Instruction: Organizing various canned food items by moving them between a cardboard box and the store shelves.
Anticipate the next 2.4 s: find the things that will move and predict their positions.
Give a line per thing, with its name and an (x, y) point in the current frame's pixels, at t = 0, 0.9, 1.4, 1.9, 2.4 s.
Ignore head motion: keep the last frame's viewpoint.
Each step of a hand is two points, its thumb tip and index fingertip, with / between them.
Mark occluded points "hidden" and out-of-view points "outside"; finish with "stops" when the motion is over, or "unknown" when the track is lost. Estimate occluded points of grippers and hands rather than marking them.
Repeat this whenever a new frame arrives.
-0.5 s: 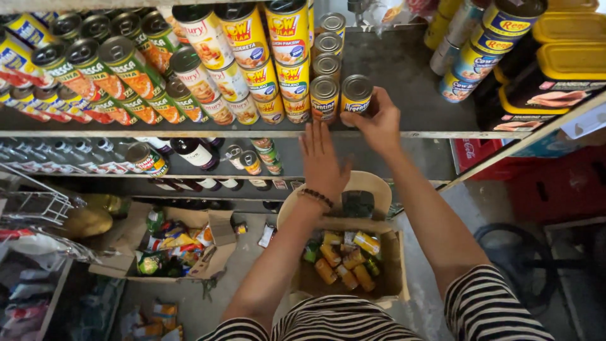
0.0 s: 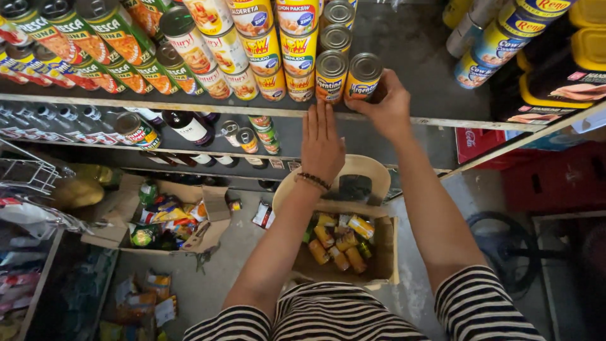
left hand: (342, 139)/(326, 105) (336, 138)/(330, 105) (343, 140)/(337, 108) (355, 174)/(355, 149) (321, 254)/(326, 235)
right hand: (348, 101)/(367, 74) (351, 121)/(387, 90) (354, 185)/(377, 159) (357, 251)/(366, 241) (336, 263)/(336, 258)

